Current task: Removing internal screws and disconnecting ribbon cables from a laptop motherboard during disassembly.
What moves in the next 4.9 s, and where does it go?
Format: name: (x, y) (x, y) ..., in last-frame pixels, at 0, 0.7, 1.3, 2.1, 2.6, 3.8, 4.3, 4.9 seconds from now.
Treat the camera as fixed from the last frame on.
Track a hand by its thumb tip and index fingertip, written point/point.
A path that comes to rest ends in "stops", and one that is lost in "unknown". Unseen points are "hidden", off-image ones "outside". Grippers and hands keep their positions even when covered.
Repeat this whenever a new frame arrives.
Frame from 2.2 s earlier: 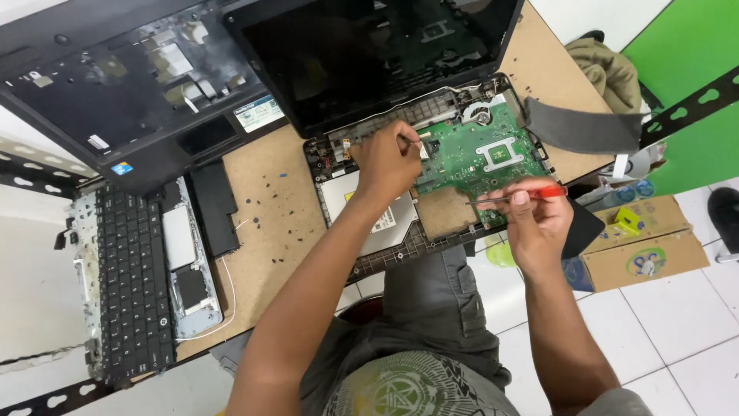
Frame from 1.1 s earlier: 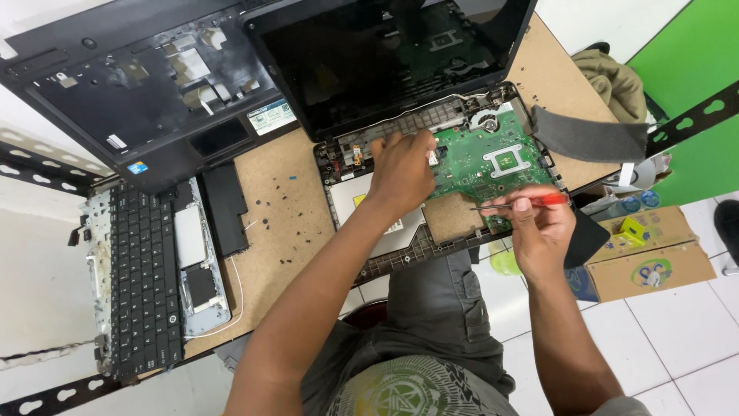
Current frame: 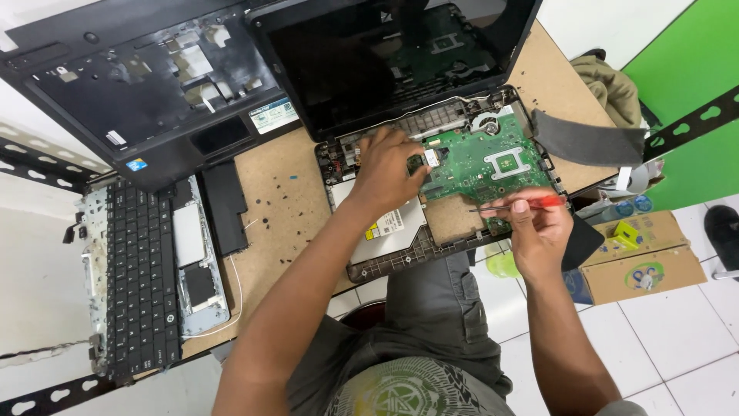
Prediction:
small red-handled screwdriver: (531, 205) (524, 207) (524, 183) (455, 131) (449, 135) (445, 136) stops
left hand: (427, 169)/(421, 155) (429, 166)/(423, 155) (413, 167)/(418, 150) (402, 165)/(407, 165) (401, 165)/(407, 165) (411, 171)/(414, 159) (409, 171)/(409, 168) (412, 171)/(413, 160)
right hand: (522, 199)/(517, 198) (511, 201)/(507, 199) (511, 181)/(505, 181) (445, 127)/(445, 129) (435, 133)/(437, 131) stops

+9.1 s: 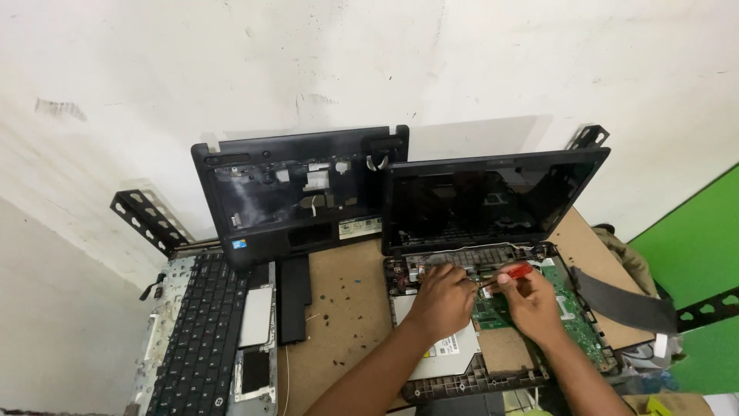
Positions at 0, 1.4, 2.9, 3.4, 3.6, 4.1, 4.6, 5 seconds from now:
small red-handled screwdriver: (508, 276) (498, 285) (458, 301) (458, 298) (462, 293) stops
right hand: (500, 277)/(495, 277) (489, 287)/(486, 285) (487, 292)/(482, 289) (487, 292)/(482, 288) (491, 290)/(485, 282) (488, 283)/(484, 276) (479, 293)/(483, 277) (488, 288)/(485, 276)

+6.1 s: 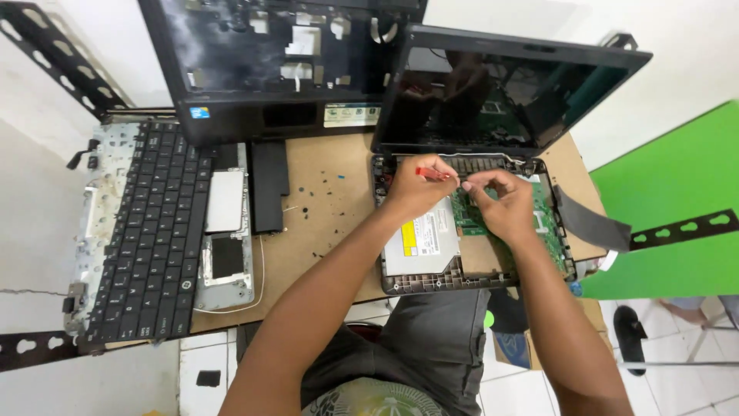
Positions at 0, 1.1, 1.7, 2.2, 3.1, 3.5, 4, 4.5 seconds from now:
small red-handled screwdriver: (439, 176) (446, 178) (454, 206) (435, 206) (424, 204) stops
left hand: (456, 182)/(458, 173) (459, 184)/(465, 178) (464, 205)/(464, 206) (443, 211)/(440, 210) (432, 199)/(416, 208) unknown
right hand: (467, 183)/(470, 177) (499, 183)/(491, 174) (495, 185)/(493, 178) (486, 184)/(485, 183) unknown

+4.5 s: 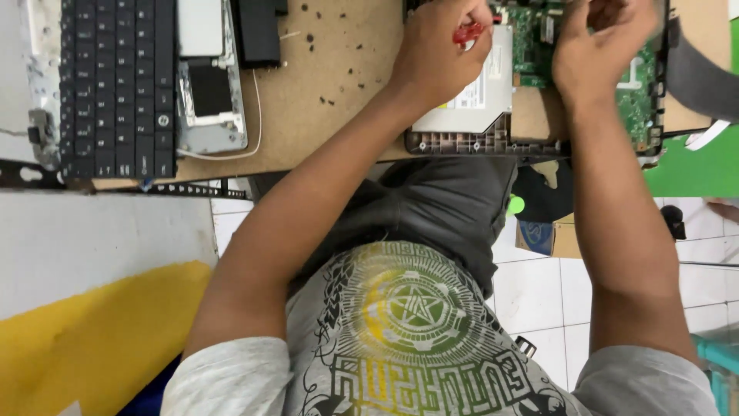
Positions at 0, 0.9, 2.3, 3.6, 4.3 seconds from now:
small red-handled screwdriver: (472, 31) (475, 15) outside (479, 13) outside
left hand: (490, 22)/(479, 36) (497, 12)/(494, 13) outside (501, 15)/(504, 8) (510, 10)/outside
right hand: outside/(589, 8) outside outside (525, 22)/(529, 16) (528, 23)/(528, 11)

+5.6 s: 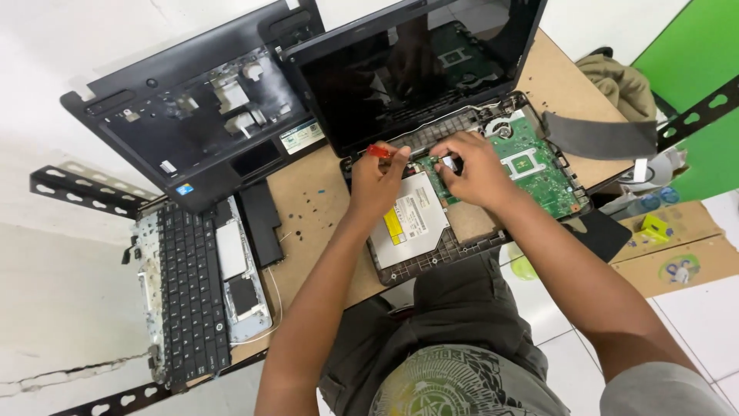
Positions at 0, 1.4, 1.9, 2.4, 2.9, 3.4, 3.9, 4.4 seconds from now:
small red-handled screwdriver: (391, 154) (400, 140) (399, 139) (399, 138) (396, 137) (407, 142) (414, 138) (416, 137)
left hand: (406, 147)/(403, 159) (415, 133)/(413, 146) (414, 135)/(412, 149) (411, 136)/(412, 155) (401, 134)/(406, 150) (418, 136)/(423, 151) (424, 132)/(431, 148) (432, 135)/(436, 147)

